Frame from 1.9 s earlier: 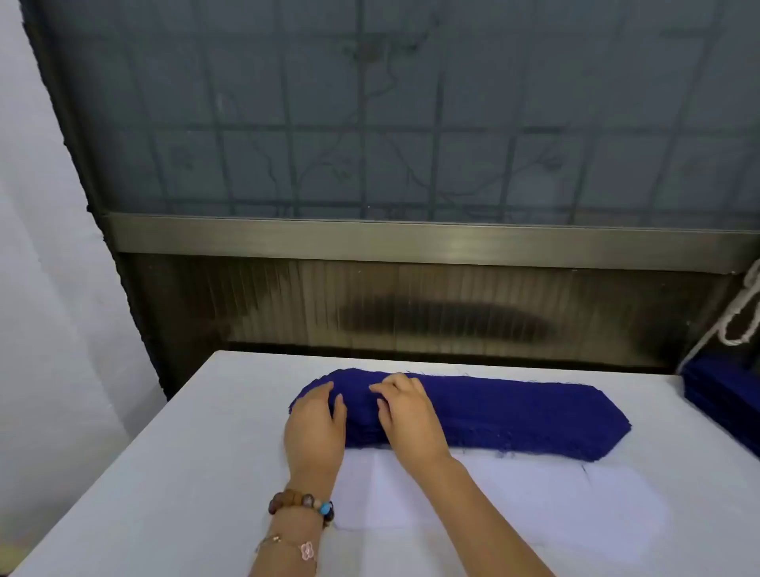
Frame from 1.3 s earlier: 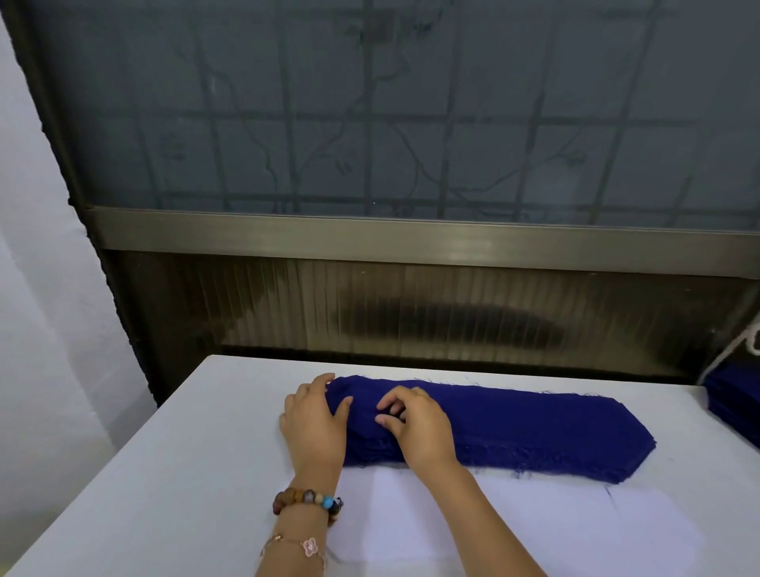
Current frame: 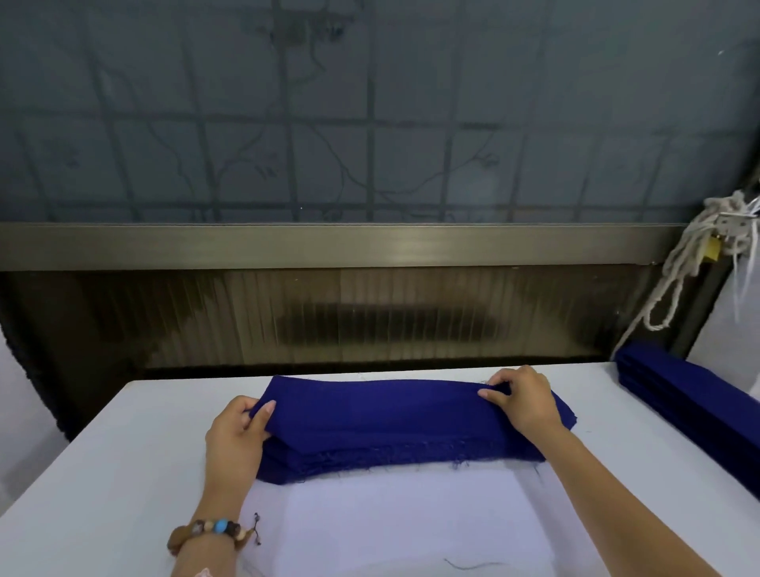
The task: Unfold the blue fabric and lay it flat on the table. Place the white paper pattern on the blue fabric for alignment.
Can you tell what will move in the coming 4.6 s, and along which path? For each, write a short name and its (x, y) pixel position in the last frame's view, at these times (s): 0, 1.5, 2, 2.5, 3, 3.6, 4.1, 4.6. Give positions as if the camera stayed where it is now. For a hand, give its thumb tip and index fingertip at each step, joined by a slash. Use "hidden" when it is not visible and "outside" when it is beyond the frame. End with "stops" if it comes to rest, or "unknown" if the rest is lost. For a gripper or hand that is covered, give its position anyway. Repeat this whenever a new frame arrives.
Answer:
blue fabric piece: (406, 413) (431, 474) outside outside outside outside stops
left hand: (268, 403)/(270, 414) (240, 460)/(239, 457) (216, 568)/(224, 575) outside outside outside/(224, 558) (218, 520)/(224, 500) (251, 495)/(241, 483)
right hand: (480, 390)/(487, 387) (617, 430)/(607, 439) (646, 527)/(645, 541) (628, 548)/(654, 576) (655, 565)/(643, 548) (662, 562)/(637, 545) (573, 493)/(561, 485) (502, 484)/(502, 476)

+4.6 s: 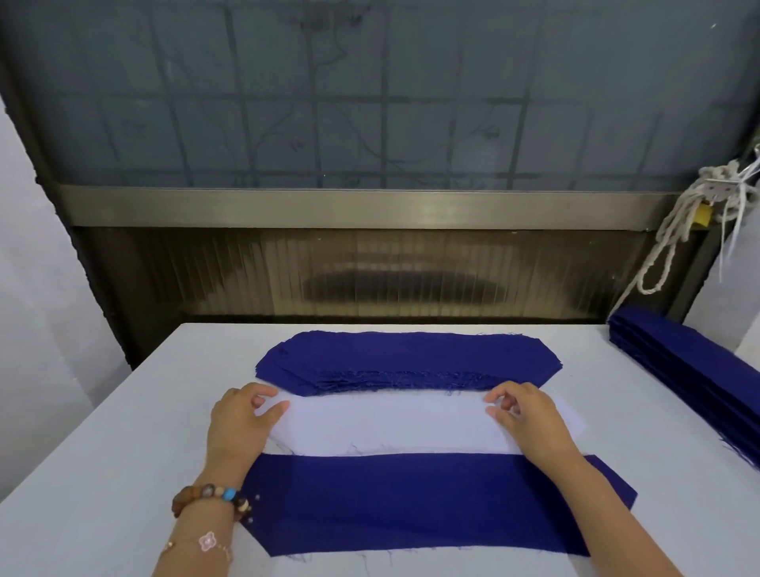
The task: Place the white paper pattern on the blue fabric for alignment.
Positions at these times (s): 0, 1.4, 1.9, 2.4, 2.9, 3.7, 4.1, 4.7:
white paper pattern: (416, 424) (415, 422) (413, 422) (411, 421) (407, 426) (409, 423) (414, 421) (422, 408)
left hand: (282, 403)/(274, 396) (289, 406)/(289, 387) (274, 390)/(276, 386) (283, 386)/(286, 378) (282, 402)/(296, 402) (282, 405)/(292, 392) (283, 399)/(279, 378) (282, 382)/(284, 373)
right hand: (488, 407)/(488, 401) (488, 408)/(486, 407) (487, 406)/(487, 404) (496, 401)/(483, 385) (383, 407)/(380, 389) (514, 405)/(531, 402) (547, 410)/(564, 415) (578, 382)/(580, 384)

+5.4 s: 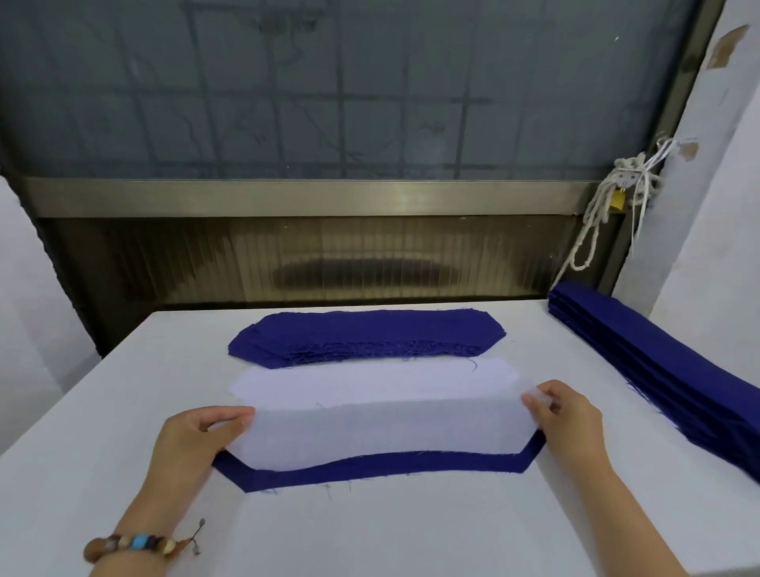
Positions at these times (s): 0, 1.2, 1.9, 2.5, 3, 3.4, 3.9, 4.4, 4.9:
white paper pattern: (385, 429) (382, 447) (379, 450) stops
left hand: (248, 419)/(253, 412) (242, 440)/(252, 426) (228, 439)/(234, 421) (212, 451)/(232, 435) (213, 423)/(230, 418) (254, 368)/(254, 360) (256, 378)/(246, 367) (259, 372)/(260, 371) (254, 372)/(264, 366)
right hand: (531, 399)/(530, 406) (526, 413)/(532, 420) (539, 420)/(535, 409) (545, 422)/(527, 413) (540, 402)/(526, 396) (453, 366)/(444, 362) (412, 373)/(413, 365) (412, 371)/(412, 359) (415, 370)/(416, 356)

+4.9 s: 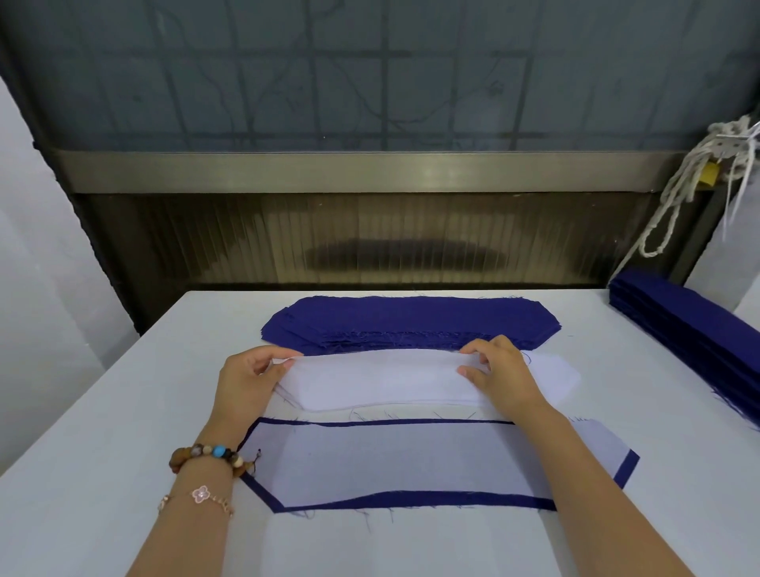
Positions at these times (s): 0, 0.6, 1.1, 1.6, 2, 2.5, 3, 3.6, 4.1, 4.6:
white paper pattern: (418, 376) (415, 374) (415, 375) (417, 375) (420, 370) (424, 389) (423, 440) (424, 452) stops
left hand: (288, 360)/(299, 354) (288, 364)/(299, 357) (286, 363)/(298, 354) (283, 357)/(279, 330) (280, 351)/(286, 341) (276, 366)/(280, 356) (274, 420)/(279, 411) (277, 432)/(285, 423) (266, 438)/(282, 426) (272, 438)/(282, 430)
right hand: (460, 365)/(461, 349) (517, 357)/(527, 353) (546, 349)/(545, 343) (546, 344)/(550, 328) (560, 340)/(563, 326) (573, 363)/(580, 346) (593, 414)/(589, 395) (595, 425)/(587, 407) (597, 433)/(583, 418) (594, 435)/(578, 428)

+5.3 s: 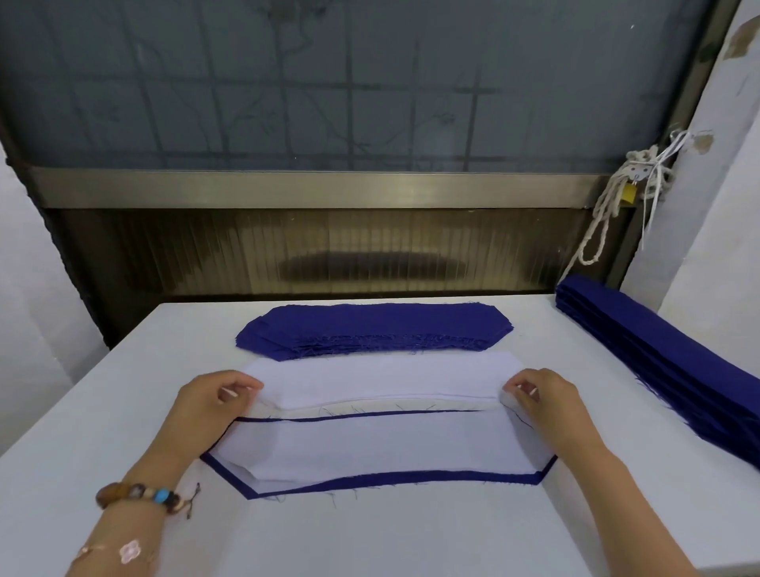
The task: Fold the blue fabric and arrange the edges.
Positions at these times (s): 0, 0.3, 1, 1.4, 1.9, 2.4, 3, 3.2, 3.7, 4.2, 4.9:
blue fabric piece: (375, 322) (375, 322) (375, 322) (375, 322) (375, 322) (376, 320) (378, 313) (377, 315) (383, 321) (388, 316) (389, 341)
left hand: (249, 393)/(262, 390) (282, 337)/(290, 326) (301, 318)/(298, 316) (290, 317)/(273, 304) (292, 320)/(282, 302) (292, 304)/(293, 300) (278, 325)/(286, 317) (280, 326)/(287, 316) (285, 311)/(278, 295) (278, 296)/(284, 290) (246, 320)/(254, 312)
right hand: (515, 388)/(507, 392) (465, 339)/(458, 335) (434, 317)/(433, 316) (432, 315)/(430, 300) (431, 316)/(429, 302) (431, 317)/(428, 302) (434, 316)/(431, 289) (441, 310)/(442, 300) (484, 309)/(505, 306) (497, 293)/(502, 295) (518, 325)/(523, 331)

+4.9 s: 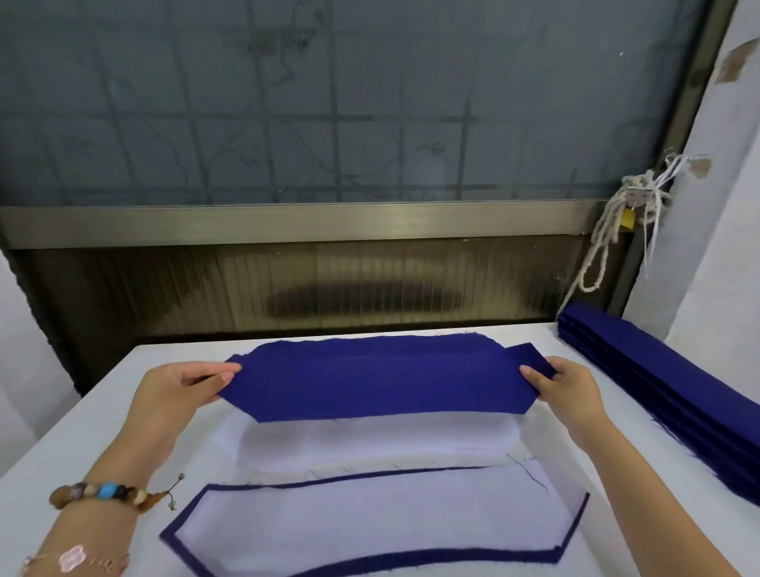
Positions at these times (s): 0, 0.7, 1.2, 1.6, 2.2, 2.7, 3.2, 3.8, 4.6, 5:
blue fabric piece: (382, 384) (392, 485) (388, 498) (387, 501) (385, 498) (385, 497) (385, 494) (392, 487) (399, 505) (399, 505)
left hand: (224, 369)/(233, 360) (210, 490)/(224, 487) (203, 500)/(221, 491) (200, 504)/(216, 496) (191, 519)/(218, 493) (197, 510)/(217, 496) (201, 513)/(219, 496) (207, 506)/(235, 488) (274, 361)/(288, 348) (305, 351)/(307, 347)
right hand: (520, 363)/(526, 370) (565, 456)/(572, 473) (560, 477)/(568, 485) (558, 467)/(570, 484) (557, 473)/(563, 477) (557, 469)/(563, 476) (558, 464)/(560, 465) (570, 463)/(554, 459) (439, 362)/(426, 357) (377, 346)/(369, 343)

